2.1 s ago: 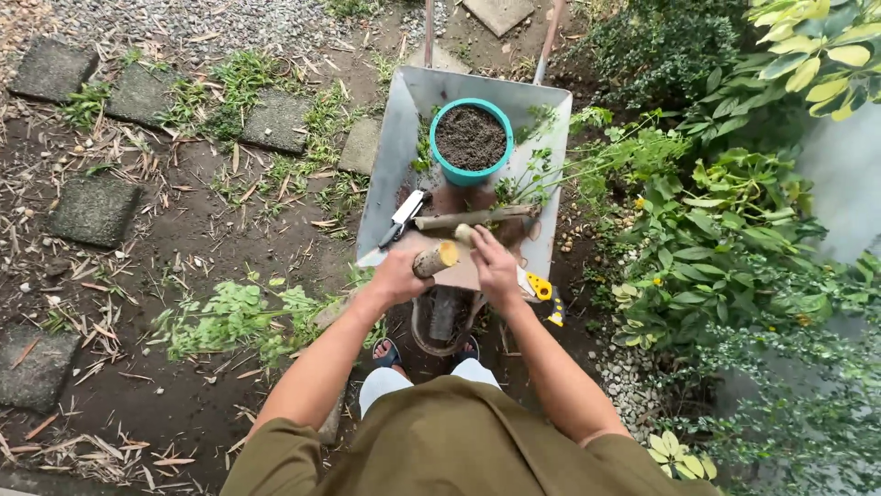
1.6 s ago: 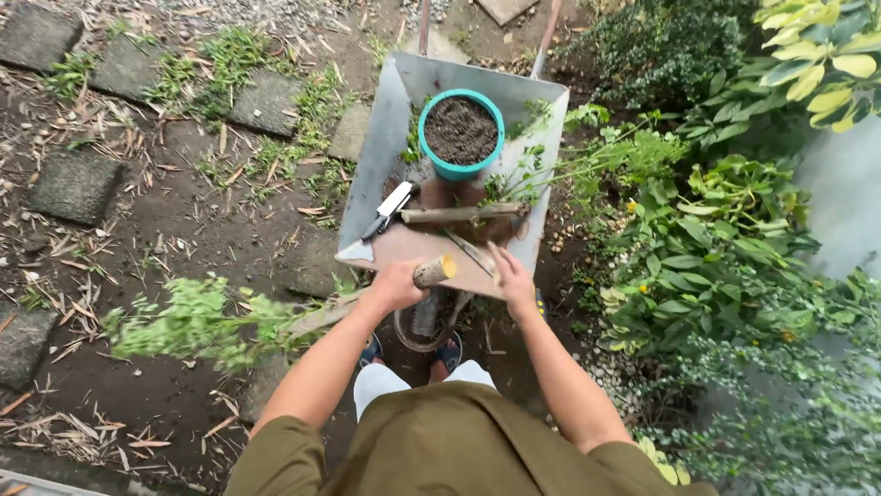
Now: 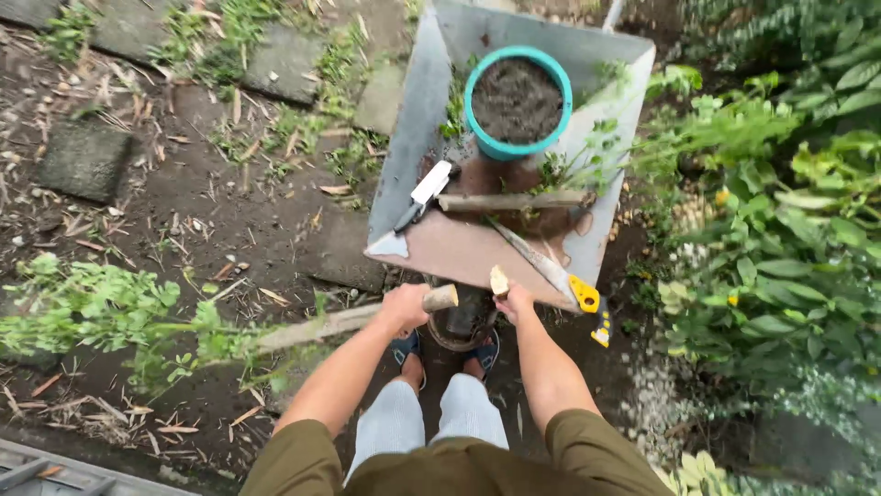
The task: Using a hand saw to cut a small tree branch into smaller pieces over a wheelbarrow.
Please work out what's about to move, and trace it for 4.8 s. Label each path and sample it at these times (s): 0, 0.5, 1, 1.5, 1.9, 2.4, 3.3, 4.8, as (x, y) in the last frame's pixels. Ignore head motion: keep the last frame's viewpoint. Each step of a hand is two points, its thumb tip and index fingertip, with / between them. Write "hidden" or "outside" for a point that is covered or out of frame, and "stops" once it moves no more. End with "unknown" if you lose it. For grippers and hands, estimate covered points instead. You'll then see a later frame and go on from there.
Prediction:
long thick leafy branch: (335, 324) (340, 306) (347, 269) (363, 226) (394, 214) (402, 197) (426, 91) (483, 71)
short cut piece of wood: (500, 282) (515, 293) (505, 319) (507, 309) (515, 315) (528, 289) (488, 247) (511, 196)
left hand: (427, 313)/(426, 298) (421, 306)/(425, 293) (432, 298)/(437, 292) (455, 294)/(453, 294) (475, 297)/(474, 295) (484, 284)/(482, 284) (447, 199)/(423, 180) (507, 169)/(494, 155)
right hand: (507, 276)/(497, 279) (526, 292)/(514, 293) (514, 324)/(511, 313) (517, 310)/(510, 297) (525, 317)/(519, 304) (507, 299)/(523, 277) (457, 246)/(465, 236) (489, 196)/(500, 186)

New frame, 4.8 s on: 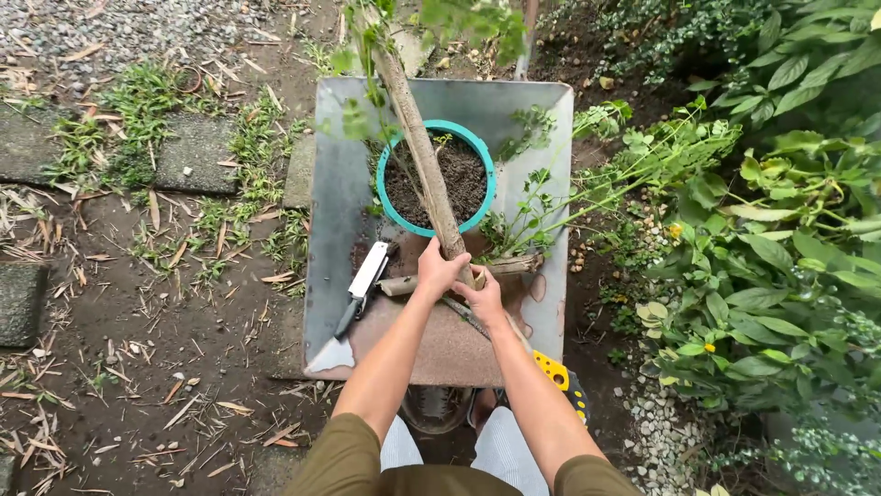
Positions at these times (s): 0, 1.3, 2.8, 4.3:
long thick leafy branch: (420, 149) (424, 152) (425, 167) (425, 167)
short cut piece of wood: (478, 278) (481, 282) hidden outside
hand saw with yellow and black handle: (534, 358) (534, 358) (512, 400) outside
left hand: (467, 255)/(450, 237) (474, 259)/(446, 245) (461, 411)/(450, 397) outside
right hand: (453, 283)/(464, 267) (460, 281)/(465, 270) (527, 412)/(532, 395) outside

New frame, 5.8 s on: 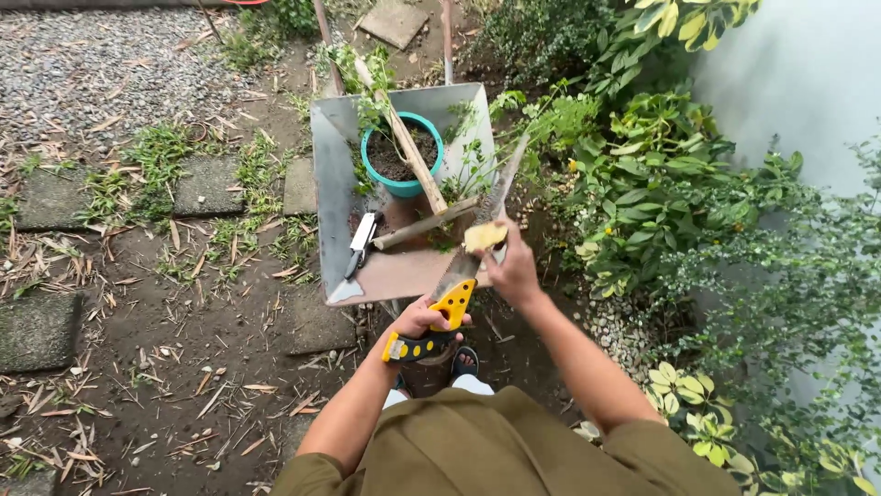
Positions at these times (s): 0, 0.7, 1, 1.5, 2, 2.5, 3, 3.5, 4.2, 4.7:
short cut piece of wood: (485, 238) (498, 225) (521, 199) (481, 249) (537, 194) (500, 223) (473, 251) (493, 224) (482, 237) (494, 237)
hand saw with yellow and black handle: (465, 269) (462, 271) (469, 276) (460, 271) (440, 275) (446, 264) (454, 262) (463, 256) stops
left hand: (444, 324)/(465, 290) (438, 330)/(461, 295) (441, 335)/(463, 298) (437, 327)/(458, 293) (449, 315)/(437, 278) (459, 307)/(428, 276) (441, 277)/(436, 273) (448, 271)/(443, 262) (451, 272)/(446, 266) (453, 276)/(449, 269)
right hand: (481, 244)/(497, 219) (497, 231)/(513, 212) (514, 207)/(530, 192) (482, 261)/(494, 236) (557, 194)/(537, 190) (492, 231)/(509, 209) (473, 250)/(486, 229) (479, 239)/(494, 219) (480, 252)/(494, 229) (488, 244)/(504, 222)

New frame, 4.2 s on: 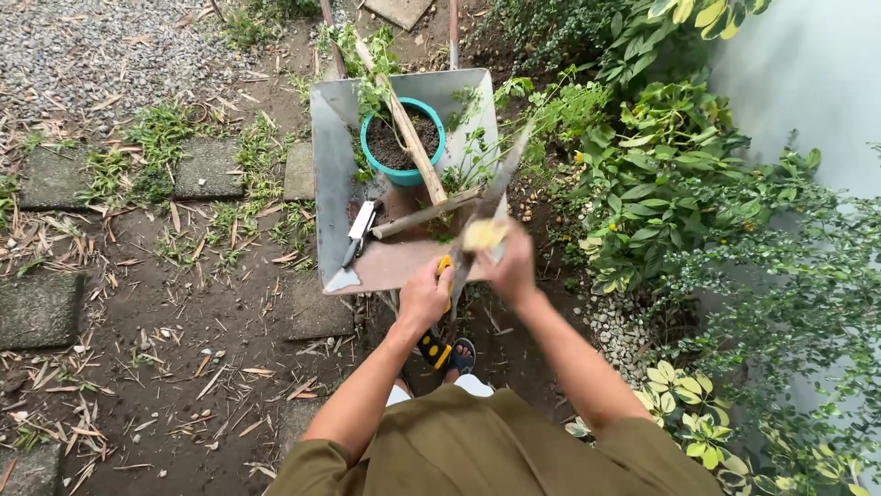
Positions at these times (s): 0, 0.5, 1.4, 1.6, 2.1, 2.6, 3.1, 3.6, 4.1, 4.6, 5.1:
short cut piece of wood: (483, 236) (495, 236) (510, 208) (483, 238) (519, 207) (493, 256) (510, 239) (583, 187) (499, 224) (473, 203) (419, 231)
hand saw with yellow and black handle: (463, 254) (465, 257) (468, 258) (465, 258) (472, 262) (470, 258) (475, 260) (443, 267) (466, 247) (449, 253) (408, 248)
left hand: (450, 270)/(445, 263) (452, 274)/(448, 267) (452, 280)/(447, 271) (451, 278)/(447, 270) (453, 283)/(447, 272) (452, 281)/(448, 269) (457, 283)/(452, 273) (435, 262)/(460, 265) (448, 294)/(479, 258) (426, 302)/(465, 264) (386, 287)/(426, 257)
right hand: (481, 251)/(496, 227) (489, 243)/(506, 220) (499, 214)/(521, 197) (474, 250)/(493, 228) (507, 214)/(531, 198) (491, 258)/(509, 233) (499, 254)/(521, 227) (603, 182)/(576, 175) (492, 239)/(509, 207) (462, 218)/(476, 187) (417, 231)/(430, 203)

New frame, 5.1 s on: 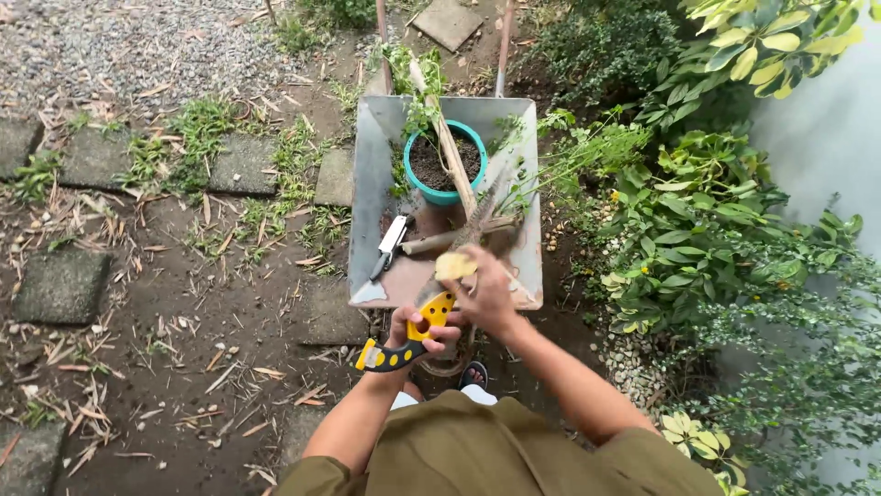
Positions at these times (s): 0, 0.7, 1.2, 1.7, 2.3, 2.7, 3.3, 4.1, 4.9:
short cut piece of wood: (456, 267) (453, 252) (551, 209) (562, 235) (595, 206) (598, 212) (603, 223) (618, 191) (602, 208)
hand saw with yellow and black handle: (442, 282) (424, 280) (442, 273) (504, 248) (563, 256) (569, 257) (570, 256) (563, 264) (559, 261)
left hand: (417, 320)/(459, 294) (387, 316)/(433, 299) (433, 296)/(453, 288) (508, 272)/(496, 266) (567, 284)/(554, 266) (568, 288)/(550, 265) (579, 300)/(556, 272) (565, 302)/(544, 275) (558, 301)/(537, 271)
right hand: (453, 267)/(470, 241) (454, 261)/(466, 238) (572, 212)/(554, 207) (555, 241)/(567, 220) (584, 226)/(595, 200) (589, 221)/(607, 198) (592, 242)/(606, 217) (599, 207)/(615, 188) (587, 218)/(609, 196)

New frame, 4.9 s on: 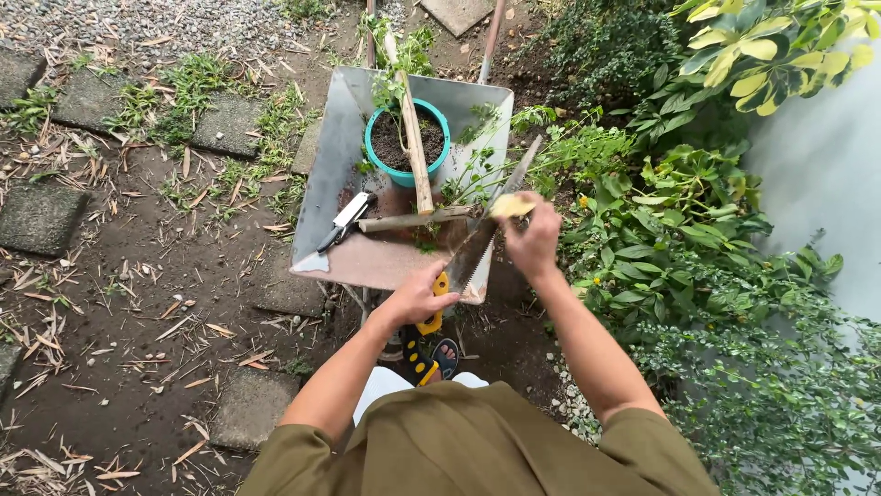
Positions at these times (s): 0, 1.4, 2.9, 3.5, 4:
short cut piece of wood: (512, 207) (493, 235) (549, 207) (458, 260) (470, 251)
hand saw with yellow and black handle: (468, 256) (447, 255) (449, 276) stops
left hand: (456, 296)/(446, 263) (405, 266)/(450, 268) (396, 293)/(436, 298) (386, 260)/(445, 280) (390, 256)/(450, 277)
right hand: (497, 215)/(519, 194) (484, 242)/(499, 222) (535, 208)/(558, 201) (444, 274)/(467, 245) (458, 263)/(480, 241)

